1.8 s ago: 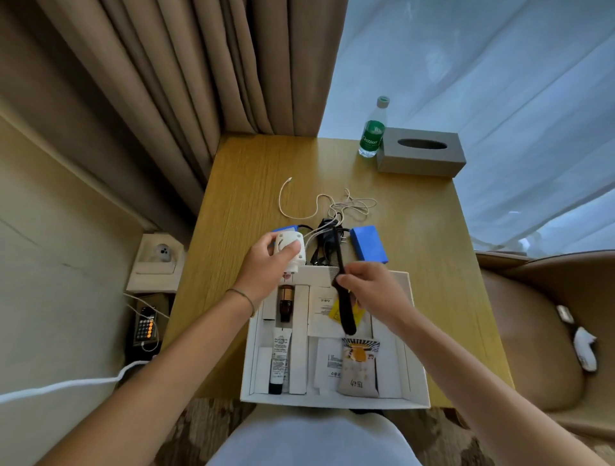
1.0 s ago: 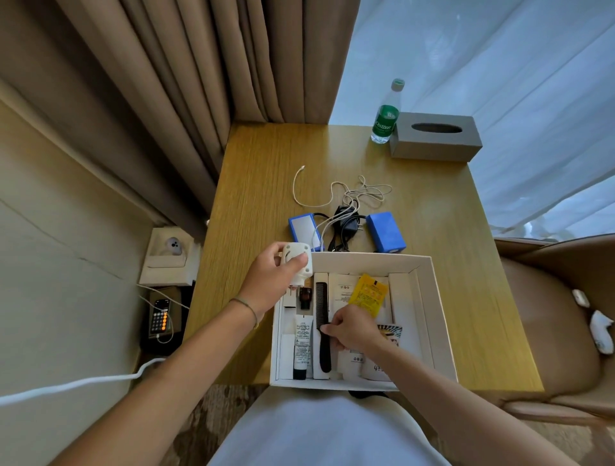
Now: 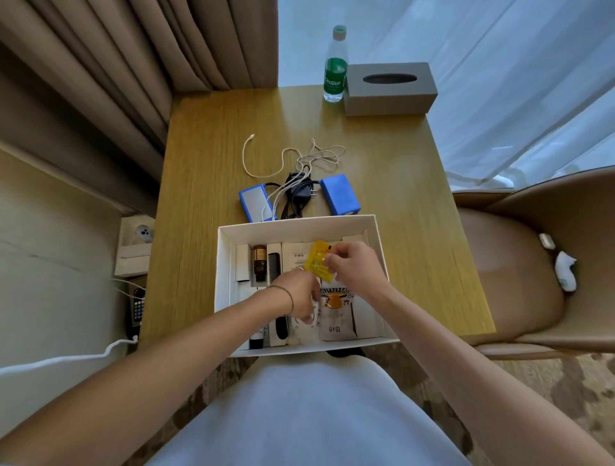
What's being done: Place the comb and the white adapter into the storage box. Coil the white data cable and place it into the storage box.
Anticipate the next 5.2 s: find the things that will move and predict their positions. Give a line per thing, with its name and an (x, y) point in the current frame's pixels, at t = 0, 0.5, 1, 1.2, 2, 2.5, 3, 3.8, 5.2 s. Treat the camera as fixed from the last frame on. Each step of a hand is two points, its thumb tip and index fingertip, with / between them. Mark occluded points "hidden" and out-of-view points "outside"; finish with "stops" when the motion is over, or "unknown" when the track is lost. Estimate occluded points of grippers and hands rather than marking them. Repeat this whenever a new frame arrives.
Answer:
white data cable: (297, 164) (297, 164) (297, 164) (297, 164) (300, 162) (284, 166) (238, 169) (215, 156) (185, 139)
left hand: (313, 322)/(319, 302) (321, 286)/(322, 280) (267, 196)/(273, 202) (261, 195)/(260, 202) (273, 196)/(269, 204) (276, 170)/(273, 181) (245, 169)/(237, 181) (172, 93)/(200, 102) (151, 75)/(181, 117)
right hand: (329, 257)/(327, 269) (322, 245)/(321, 256) (315, 186)/(309, 186) (311, 180)/(304, 182) (314, 181)/(306, 182) (274, 179)/(258, 149) (242, 150)/(256, 160) (203, 141)/(211, 174) (219, 189)/(236, 216)

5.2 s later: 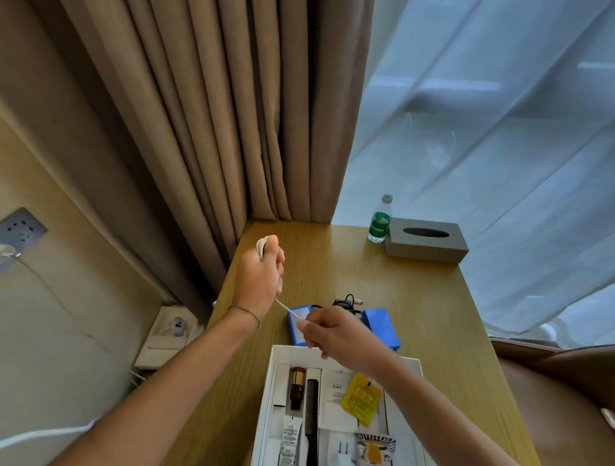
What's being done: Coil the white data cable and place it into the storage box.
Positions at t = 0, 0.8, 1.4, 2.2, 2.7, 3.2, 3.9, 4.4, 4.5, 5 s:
white data cable: (270, 269) (298, 281) (302, 290) (289, 288) (325, 328) (325, 341) (361, 382) (371, 400) (371, 400) (354, 412)
left hand: (272, 235)/(282, 262) (284, 248)/(315, 258) (292, 259)/(306, 300) (282, 247)/(300, 273) (332, 289)/(337, 336) (332, 319)/(348, 338) (371, 379)/(359, 384) (380, 409)/(363, 385) (382, 408)/(365, 385) (381, 396)/(377, 372)
right hand: (297, 320)/(308, 347) (321, 292)/(319, 312) (317, 289)/(319, 306) (303, 323)/(306, 346) (331, 293)/(344, 305) (350, 332)/(349, 347) (392, 394)/(386, 403) (394, 413)/(388, 426) (394, 412)/(389, 425) (401, 360)/(395, 370)

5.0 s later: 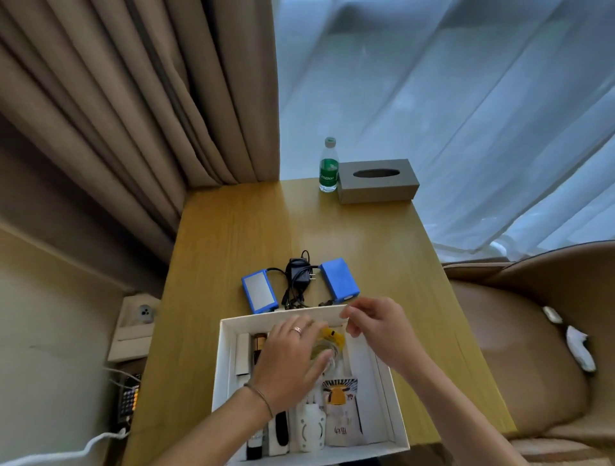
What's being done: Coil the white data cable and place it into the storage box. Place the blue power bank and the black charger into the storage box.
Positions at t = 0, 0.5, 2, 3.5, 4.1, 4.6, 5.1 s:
plain blue power bank: (339, 280) (339, 280) (339, 244) (298, 340) (309, 343) (304, 343) (302, 343)
left hand: (332, 349)/(328, 326) (319, 268)/(321, 249) (327, 257)/(339, 223) (259, 376)/(276, 374) (292, 379)/(299, 379) (287, 377)/(297, 375) (292, 377)/(295, 383)
right hand: (348, 311)/(342, 322) (355, 256)/(347, 257) (345, 253)/(346, 245) (315, 335)/(310, 332) (325, 333)/(325, 339) (317, 389)/(319, 385) (311, 360)/(326, 370)

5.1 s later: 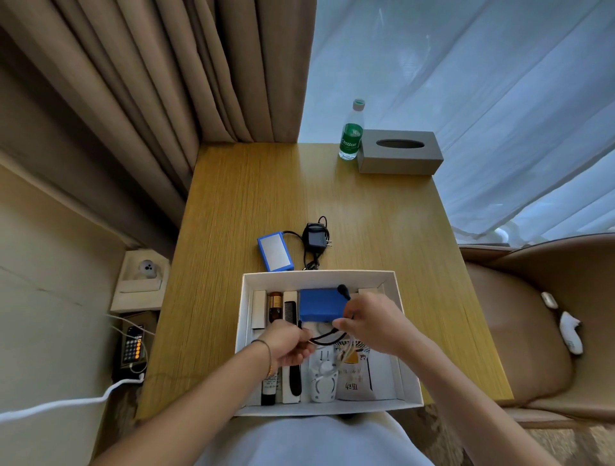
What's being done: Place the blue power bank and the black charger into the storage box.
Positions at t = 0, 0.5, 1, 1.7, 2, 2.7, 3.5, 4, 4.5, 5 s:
blue power bank with white label: (275, 253) (275, 253) (275, 253) (278, 251) (276, 254) (260, 217) (322, 309) (333, 373) (336, 380) (332, 381)
left hand: (309, 335)/(312, 341) (320, 335)/(302, 341) (321, 319)/(310, 329) (276, 244)/(265, 229) (292, 244)/(262, 230) (276, 220)/(254, 198) (313, 290)/(308, 281) (320, 354)/(319, 346) (322, 369)/(314, 353) (305, 316)/(304, 316)
right hand: (332, 319)/(346, 330) (357, 325)/(349, 304) (351, 312)/(347, 299) (338, 234)/(330, 230) (334, 238)/(324, 234) (302, 214)/(304, 185) (312, 217)/(313, 233) (325, 289)/(318, 303) (332, 309)/(316, 316) (323, 321)/(314, 316)

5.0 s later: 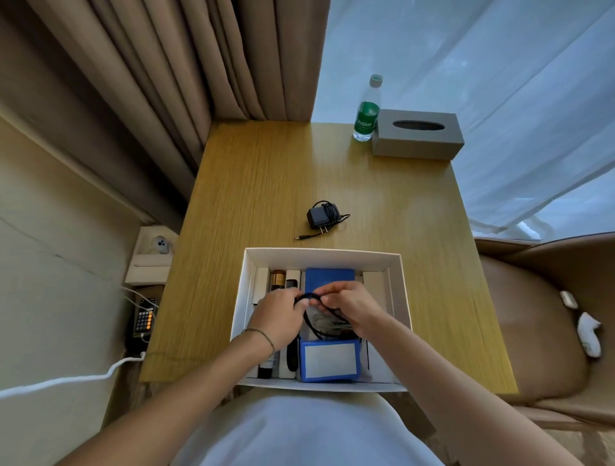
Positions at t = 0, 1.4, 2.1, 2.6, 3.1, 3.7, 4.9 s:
black charger with cord: (323, 216) (323, 216) (320, 218) (315, 222) (320, 216) (337, 202) (309, 212)
small brown glass bottle: hidden (308, 251) (299, 212) (285, 210) (291, 254) hidden (276, 294)
left hand: (305, 294)/(305, 294) (312, 254)/(300, 246) (312, 220)/(303, 218) (289, 208)/(288, 211) (298, 253)/(294, 241) (285, 285)/(287, 275) (306, 215)/(293, 199)
right hand: (324, 300)/(315, 295) (348, 216)/(337, 213) (340, 211)/(330, 200) (319, 233)/(316, 204) (311, 227)/(320, 213) (321, 212)/(329, 197) (321, 233)/(314, 241)

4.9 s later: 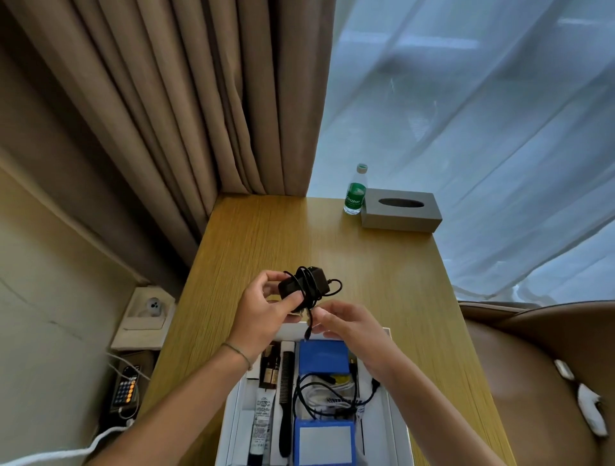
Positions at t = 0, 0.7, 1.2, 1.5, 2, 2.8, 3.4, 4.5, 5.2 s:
black comb: (286, 404) (286, 404) (286, 404) (286, 404) (286, 404) (286, 404) (286, 404) (287, 393) (303, 362)
plain blue power bank: (323, 356) (323, 356) (323, 356) (323, 356) (323, 356) (323, 356) (323, 356) (326, 348) (354, 338)
blue power bank with white label: (325, 445) (325, 445) (325, 445) (325, 445) (325, 445) (325, 445) (325, 445) (325, 434) (325, 419)
black charger with cord: (304, 287) (290, 301) (299, 298) (306, 351) (310, 357) (325, 390) (323, 391) (331, 381) (340, 372)
small brown glass bottle: (272, 365) (272, 365) (272, 365) (272, 365) (272, 365) (272, 365) (272, 365) (282, 359) (296, 328)
white storage box: (315, 402) (315, 402) (315, 402) (315, 402) (315, 402) (315, 402) (315, 402) (318, 386) (333, 369)
left hand: (302, 294)/(290, 279) (285, 298)/(277, 294) (291, 289)/(297, 297) (305, 330)/(315, 336) (305, 344)/(304, 344) (286, 350)/(289, 348) (247, 353)/(248, 352) (242, 365)/(229, 393) (268, 318)/(245, 339)
right hand: (315, 311)/(308, 318) (344, 290)/(335, 302) (322, 356)/(323, 374) (335, 343)/(338, 345) (329, 355)/(326, 344) (329, 384)/(331, 367) (333, 380)/(342, 384) (393, 377)/(409, 408) (422, 400)/(421, 442)

